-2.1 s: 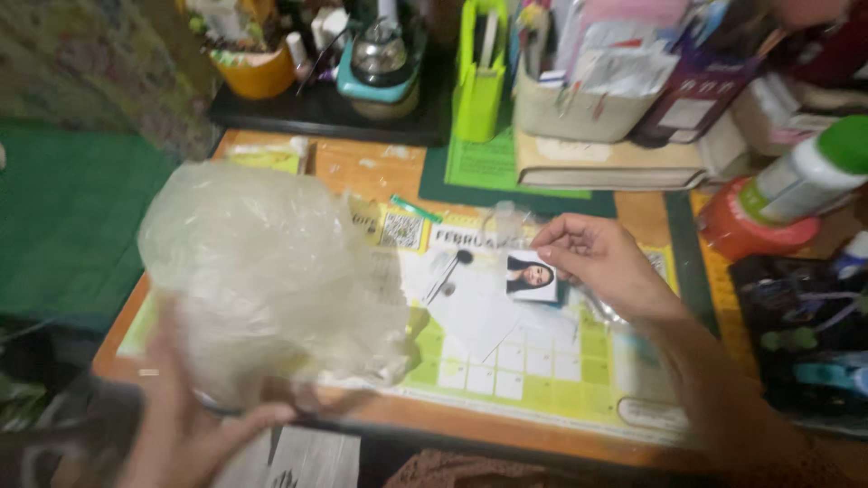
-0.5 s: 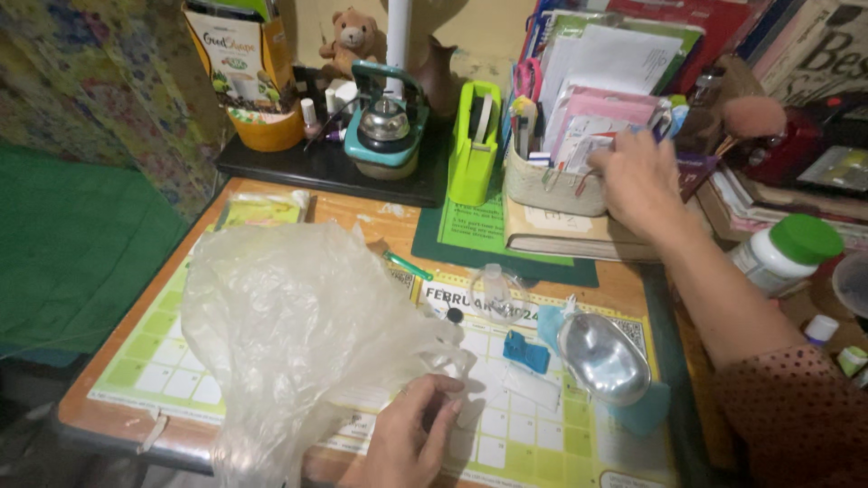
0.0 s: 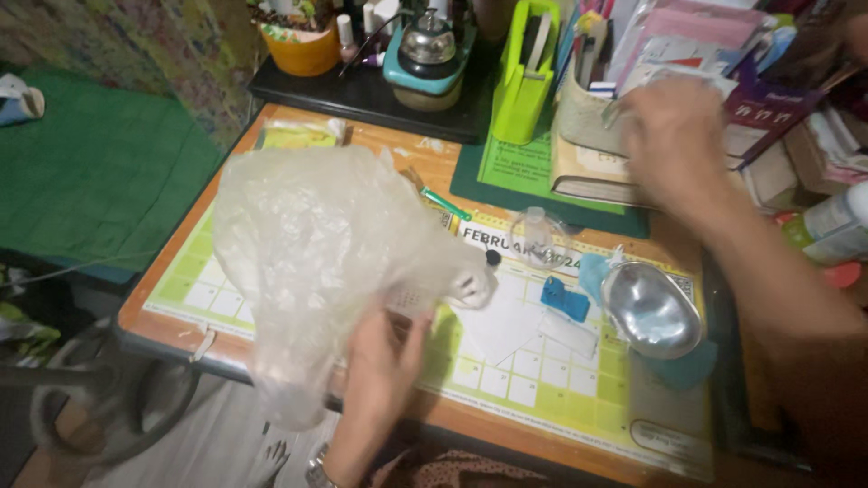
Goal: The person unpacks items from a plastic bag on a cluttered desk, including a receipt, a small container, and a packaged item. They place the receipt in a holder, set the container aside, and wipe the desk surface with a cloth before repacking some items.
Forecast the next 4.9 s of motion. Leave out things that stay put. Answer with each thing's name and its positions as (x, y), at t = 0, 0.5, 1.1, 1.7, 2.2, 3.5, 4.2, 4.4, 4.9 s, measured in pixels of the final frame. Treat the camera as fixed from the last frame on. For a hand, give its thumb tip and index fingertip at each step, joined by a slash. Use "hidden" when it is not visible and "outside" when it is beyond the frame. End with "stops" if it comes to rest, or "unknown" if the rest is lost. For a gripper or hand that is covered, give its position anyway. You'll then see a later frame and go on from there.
white bag clip: hidden (477, 273) (487, 263) (439, 236) (476, 197) hidden hidden hidden hidden
green bag clip: (445, 205) (445, 205) (445, 205) (450, 211) (490, 172) (663, 32) hidden hidden hidden
left hand: (428, 312)/(403, 284) (404, 311)/(381, 281) (469, 282)/(472, 267) (436, 237)/(438, 222) (475, 202)/(477, 190) (540, 188)/(520, 156) (517, 183)/(500, 161) (481, 181)/(461, 162) (494, 195)/(479, 178)
right hand: (625, 126)/(619, 119) (516, 251)/(499, 245) (523, 268)/(515, 260) (476, 210)/(476, 205) (500, 193)/(497, 169) (670, 17)/(667, 6) (640, 68)/(642, 71) (619, 79)/(637, 78) (566, 231)/(559, 214)

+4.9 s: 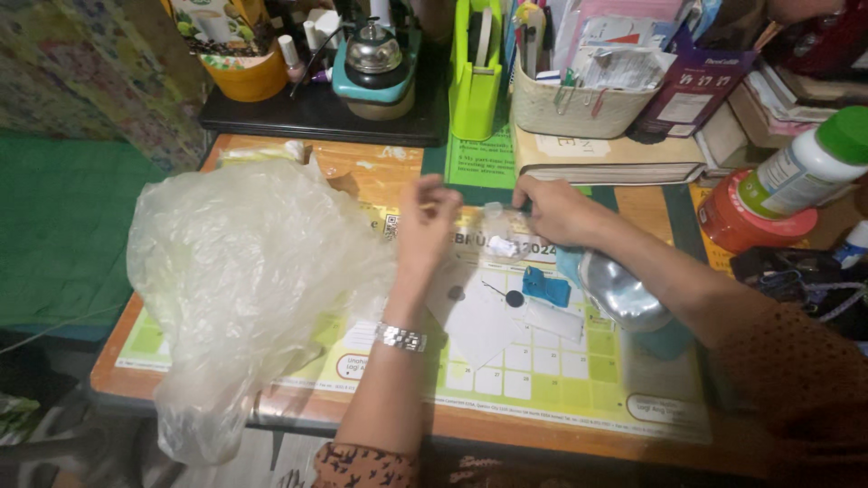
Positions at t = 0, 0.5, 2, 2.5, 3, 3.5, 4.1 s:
small clear round plastic container: (502, 233) (482, 231) (389, 263) (437, 295) (461, 303) stops
white paper receipt: (481, 323) (481, 323) (459, 258) (505, 236) (539, 265) (548, 233) (403, 201)
left hand: (456, 196)/(439, 181) (466, 214)/(459, 194) (366, 251)/(361, 229) (417, 283)/(410, 257) (497, 230)/(496, 219) (401, 196)/(410, 211) (375, 190)/(360, 150)
right hand: (531, 221)/(522, 205) (504, 198)/(496, 183) (469, 325)/(464, 269) (503, 239)/(492, 219) (522, 240)/(531, 238) (550, 223)/(544, 222) (607, 287)/(623, 222)

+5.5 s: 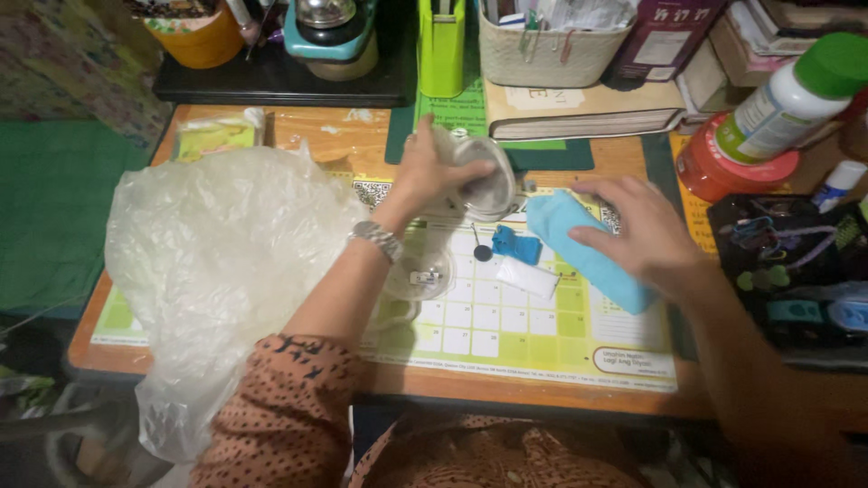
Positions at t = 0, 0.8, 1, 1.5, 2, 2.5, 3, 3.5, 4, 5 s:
white paper receipt: hidden (490, 201) (499, 206) (487, 172) (448, 189) (360, 234) (319, 244) (309, 235) (321, 243) hidden
oval metal container: (483, 176) (457, 159) (459, 165) (438, 157) (411, 152) (317, 196) (278, 208) (266, 208) (274, 215) (567, 266)
light blue cloth: (586, 248) (586, 248) (586, 248) (592, 242) (597, 237) (582, 186) (605, 179) (470, 270) (605, 167) (819, 389)
small dark blue packet: (515, 245) (515, 245) (515, 245) (515, 245) (515, 245) (515, 245) (515, 245) (423, 243) (361, 203) (361, 203)
left hand: (486, 175)/(423, 115) (427, 136)/(454, 133) (438, 138)/(463, 134) (399, 148)/(444, 131) (376, 146)/(401, 132) (284, 189)/(301, 173) (243, 196)/(261, 184) (225, 199)/(242, 186) (240, 207)/(257, 195) (570, 248)/(552, 213)
right hand: (575, 233)/(575, 189) (474, 146)/(474, 118) (477, 146)/(478, 108) (492, 159)/(479, 116) (592, 272)/(590, 217) (572, 193)/(574, 153) (637, 223)/(632, 182) (466, 280)/(469, 222) (584, 183)/(583, 175) (822, 434)/(795, 388)

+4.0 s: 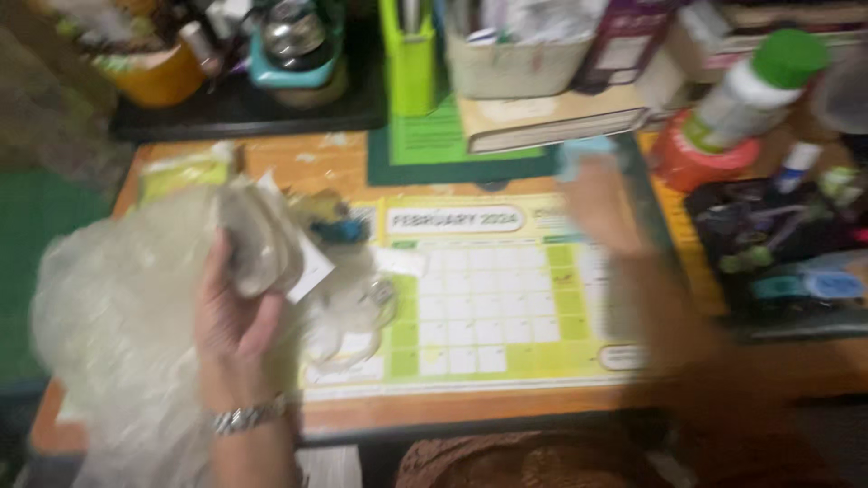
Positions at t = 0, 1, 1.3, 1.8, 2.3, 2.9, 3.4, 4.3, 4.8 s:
oval metal container: (255, 241) (565, 264) (595, 265) (570, 269) stops
light blue cloth: (586, 163) (824, 360) outside outside (780, 367) (785, 330) (789, 297) (846, 292) (846, 292)
black desk organizer with stationery: (780, 244) (780, 244) (780, 244) (783, 264) (730, 258) (776, 257) (573, 155) (599, 155) (596, 143)
left hand: (216, 236)/(233, 222) (563, 246)/(538, 212) (622, 224)/(613, 165) (736, 194)/(719, 186) (700, 208)/(683, 215) (730, 197)/(730, 207) (514, 107)/(518, 119) (557, 126)/(535, 131) (575, 169)/(549, 101)
right hand: (564, 180)/(561, 172) (823, 402)/(792, 360) outside (836, 353)/outside (790, 336)/(825, 301) (762, 305)/(773, 257) (755, 315)/(764, 268) (667, 201)/(733, 128) (649, 172)/(698, 124)

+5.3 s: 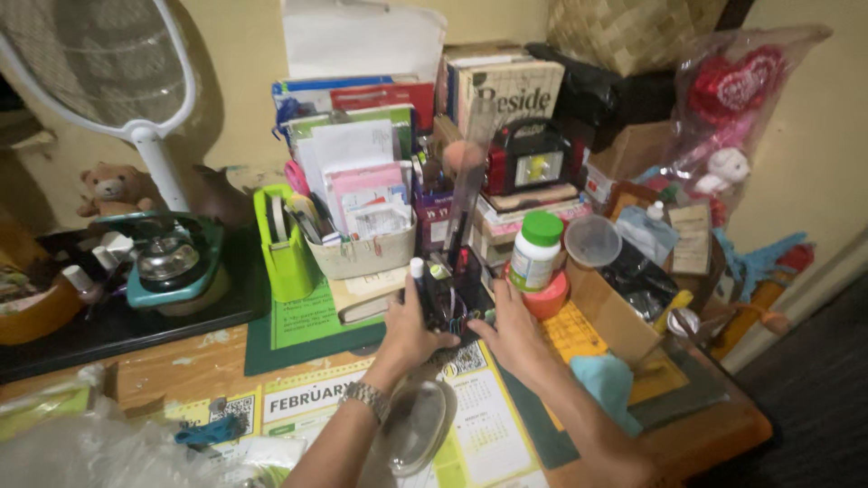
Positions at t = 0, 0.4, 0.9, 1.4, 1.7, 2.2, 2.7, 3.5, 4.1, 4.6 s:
light blue cloth: (605, 389) (605, 389) (580, 367) (548, 363) (537, 409) (538, 408) (569, 361) (601, 343) (586, 347) (737, 364)
black desk organizer with stationery: (454, 296) (460, 301) (456, 298) (468, 303) (464, 318) stops
left hand: (456, 346)/(403, 271) (460, 347)/(406, 277) (453, 345)/(391, 280) (505, 332)/(494, 312) (533, 329)/(527, 311) (534, 302)/(536, 288) (574, 271)/(585, 236) (544, 250)/(572, 232) (573, 263)/(587, 205) (597, 306)/(579, 268)
right hand: (474, 323)/(493, 287) (478, 327)/(499, 284) (595, 400)/(583, 375) (556, 398)/(539, 365) (551, 460)/(532, 423) (553, 455)/(535, 415) (572, 400)/(554, 367) (603, 382)/(588, 342) (592, 390)/(564, 361) (754, 398)/(730, 367)

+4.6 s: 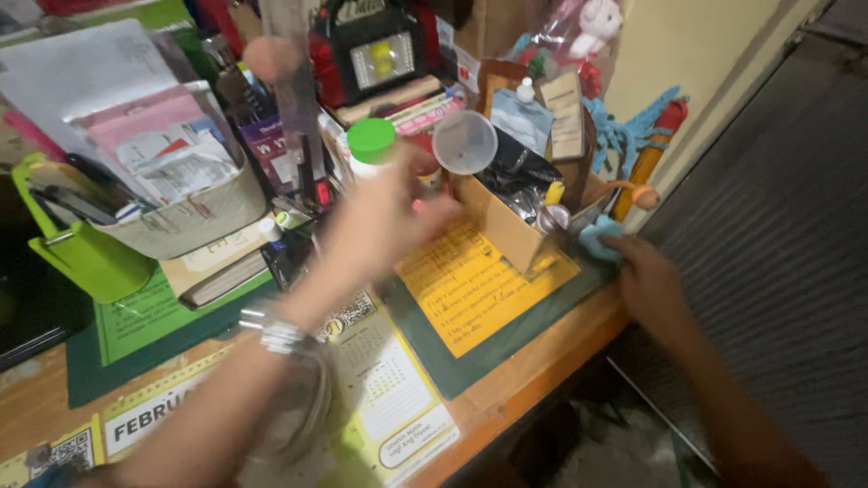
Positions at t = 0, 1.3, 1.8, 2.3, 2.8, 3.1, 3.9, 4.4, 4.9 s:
white paper receipt: hidden hidden hidden outside outside outside (188, 465) outside outside
oval metal container: (301, 407) (301, 407) (306, 407) (190, 424) (418, 283) (459, 289) (413, 310) (413, 310) hidden
light blue cloth: (601, 239) (411, 314) (391, 341) (295, 384) (212, 421) (230, 404) (279, 419) (128, 419) outside
left hand: (448, 213)/(424, 171) (293, 428)/(246, 346) (328, 459)/(261, 376) (200, 453)/(218, 389) (449, 315)/(385, 259) (510, 316)/(436, 261) (179, 405)/(167, 391) (109, 439)/(85, 409) outside
right hand: (625, 263)/(602, 238) (455, 322)/(425, 303) (436, 344)/(415, 321) (359, 389)/(322, 367) (257, 476)/(234, 408) (280, 429)/(250, 388) (353, 438)/(309, 407) (220, 409)/(202, 379) (216, 413)/(191, 382)

